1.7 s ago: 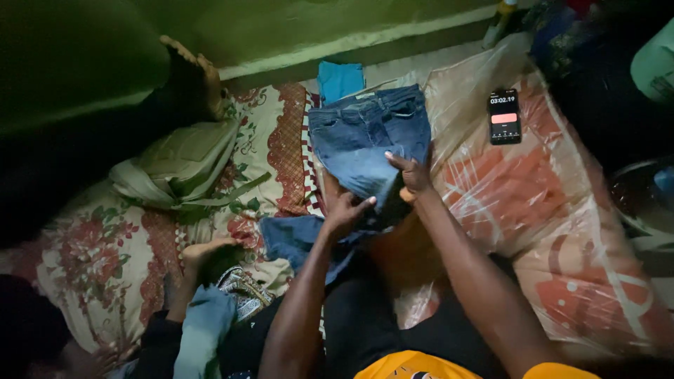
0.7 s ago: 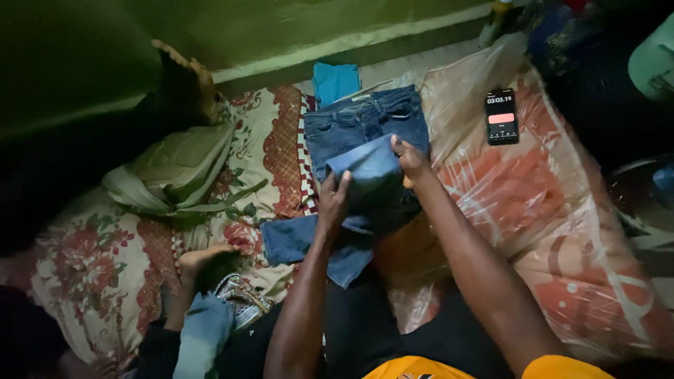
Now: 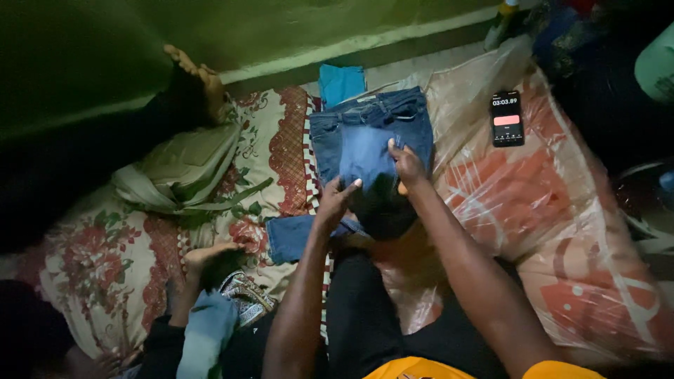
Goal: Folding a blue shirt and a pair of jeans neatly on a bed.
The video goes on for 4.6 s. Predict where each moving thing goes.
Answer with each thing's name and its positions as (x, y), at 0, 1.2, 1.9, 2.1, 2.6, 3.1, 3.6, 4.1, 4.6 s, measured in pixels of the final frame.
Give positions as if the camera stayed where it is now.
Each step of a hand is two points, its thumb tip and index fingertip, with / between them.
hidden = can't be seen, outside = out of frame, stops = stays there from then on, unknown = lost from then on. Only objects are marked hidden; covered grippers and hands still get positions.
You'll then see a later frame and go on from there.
blue denim jeans: (372, 160) (376, 178) (405, 195) (394, 201) (375, 196) (374, 186) (370, 181) (367, 188) (373, 185)
left hand: (360, 183)/(362, 182) (356, 160)/(362, 158) (409, 248)/(407, 231) (370, 244)/(374, 240) (377, 288)/(379, 278) (337, 243)/(317, 238) (398, 225)/(397, 217) (398, 205)/(391, 208) (373, 199)/(370, 200)
right hand: (390, 148)/(387, 149) (389, 178)/(381, 174) (425, 200)/(407, 198) (401, 259)/(391, 249) (395, 230)/(384, 222) (396, 236)/(394, 233) (415, 206)/(418, 198) (416, 204)/(404, 205) (424, 198)/(413, 194)

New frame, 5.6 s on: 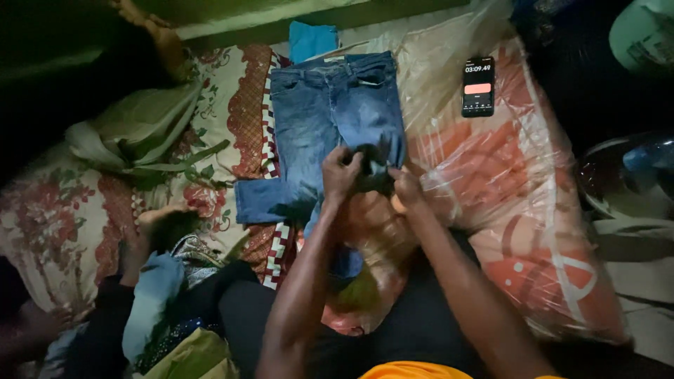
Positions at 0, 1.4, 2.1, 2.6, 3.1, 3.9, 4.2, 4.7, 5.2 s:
blue denim jeans: (337, 139) (345, 137) (349, 138) (349, 141) (350, 138) (351, 124) (344, 106) (351, 104) (354, 98)
left hand: (357, 152)/(348, 156) (364, 166)/(358, 158) (341, 139)/(339, 132) (359, 168)/(361, 158) (383, 177)/(375, 165) (382, 146)/(378, 137) (370, 81)/(363, 81) (377, 79)/(379, 87) (367, 73)/(353, 57)
right hand: (390, 169)/(382, 159) (394, 121)/(397, 129) (397, 128)/(397, 133) (388, 138)/(394, 124) (400, 118)/(382, 126) (404, 95)/(384, 101) (383, 100)/(375, 90) (396, 31)/(378, 42) (368, 40)/(363, 43)

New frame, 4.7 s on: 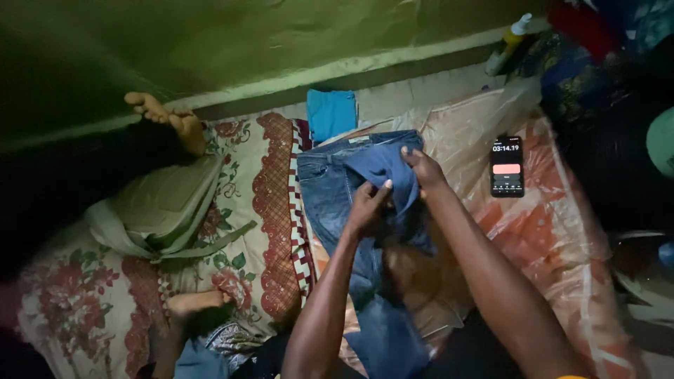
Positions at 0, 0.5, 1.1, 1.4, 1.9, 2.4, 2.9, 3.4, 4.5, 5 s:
blue denim jeans: (363, 208) (367, 209) (369, 213) (367, 216) (365, 214) (362, 217) (366, 215) (374, 217) (376, 208) (367, 200)
left hand: (387, 186)/(389, 187) (378, 180)/(363, 161) (358, 169)/(359, 161) (349, 167)/(350, 163) (347, 174)/(352, 176) (325, 173)/(334, 169) (368, 217)/(375, 222) (362, 238)/(367, 238) (405, 248)/(401, 245) (342, 234)/(331, 235)
right hand: (404, 146)/(387, 150) (380, 166)/(373, 158) (392, 154)/(376, 158) (364, 176)/(366, 162) (373, 164)/(378, 168) (377, 207)/(378, 206) (388, 204)/(380, 205) (402, 213)/(389, 201) (420, 218)/(431, 195) (356, 233)/(359, 219)

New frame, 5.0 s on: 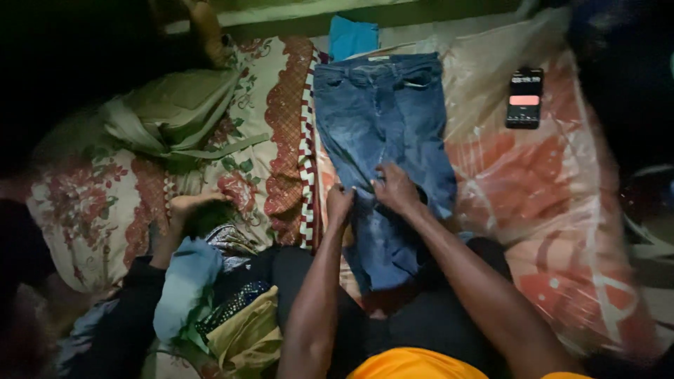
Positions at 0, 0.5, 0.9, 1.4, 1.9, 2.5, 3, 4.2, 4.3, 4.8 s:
blue denim jeans: (385, 153) (385, 149) (382, 161) (384, 160) (378, 157) (384, 158) (385, 156) (357, 166) (358, 172) (373, 165)
left hand: (354, 187)/(342, 188) (333, 188)/(316, 181) (320, 129)/(309, 136) (315, 131)/(313, 135) (317, 112)/(306, 116) (316, 94)/(315, 101) (319, 105)/(318, 109) (313, 118)/(323, 125) (322, 118)/(322, 118) (343, 116)/(337, 104)
right hand: (372, 182)/(377, 169) (384, 169)/(382, 160) (345, 137)/(345, 112) (346, 111)/(353, 85) (361, 103)/(363, 85) (379, 63)/(380, 59) (383, 66)/(391, 49) (313, 117)/(314, 112) (336, 95)/(335, 89) (385, 110)/(388, 107)

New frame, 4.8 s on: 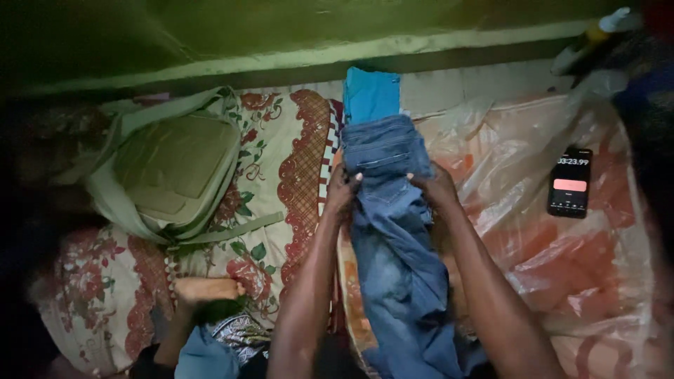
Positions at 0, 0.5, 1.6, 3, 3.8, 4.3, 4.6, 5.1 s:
blue denim jeans: (395, 232) (397, 218) (396, 221) (399, 215) (399, 214) (396, 214) (401, 198) (400, 197)
left hand: (361, 174)/(354, 157) (361, 184)/(353, 169) (370, 207)/(366, 202) (377, 215)/(370, 210) (375, 225)/(365, 220) (375, 196)/(373, 196) (373, 145)/(366, 135) (378, 218)/(368, 207)
right hand: (409, 175)/(412, 168) (396, 190)/(406, 183) (389, 262)/(392, 250) (414, 196)/(416, 200) (411, 206)/(424, 181) (415, 205)/(417, 200) (427, 147)/(434, 142) (428, 208)/(434, 203)

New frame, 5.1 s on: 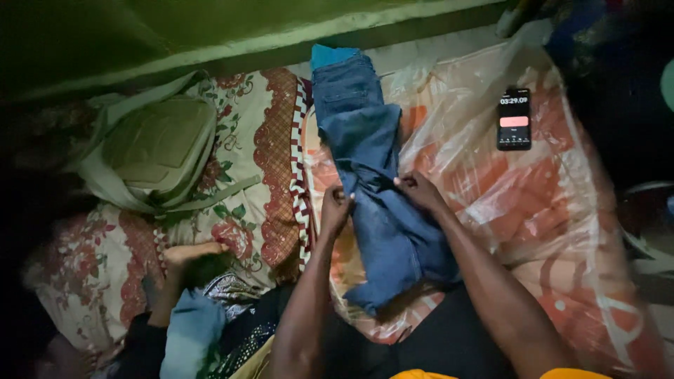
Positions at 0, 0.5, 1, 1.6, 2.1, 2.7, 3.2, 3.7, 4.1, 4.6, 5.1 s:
blue denim jeans: (371, 174) (384, 191) (381, 190) (362, 179) (364, 179) (368, 182) (364, 163) (364, 164) (371, 169) (374, 170) (379, 185)
left hand: (353, 195)/(343, 188) (379, 218)/(385, 215) (370, 226)/(358, 217) (356, 221)/(354, 203) (345, 180)/(334, 178) (356, 201)/(352, 191) (341, 125)/(334, 124) (339, 188)/(330, 176) (369, 233)/(353, 221) (373, 252)/(362, 240) (376, 255)/(370, 250)
right hand: (397, 180)/(404, 177) (414, 230)/(407, 218) (401, 219)/(400, 213) (398, 210)/(402, 206) (394, 187)/(402, 187) (387, 193)/(384, 192) (376, 120)/(388, 117) (394, 167)/(401, 157) (401, 233)/(412, 216) (390, 255)/(406, 236) (413, 243)/(422, 229)

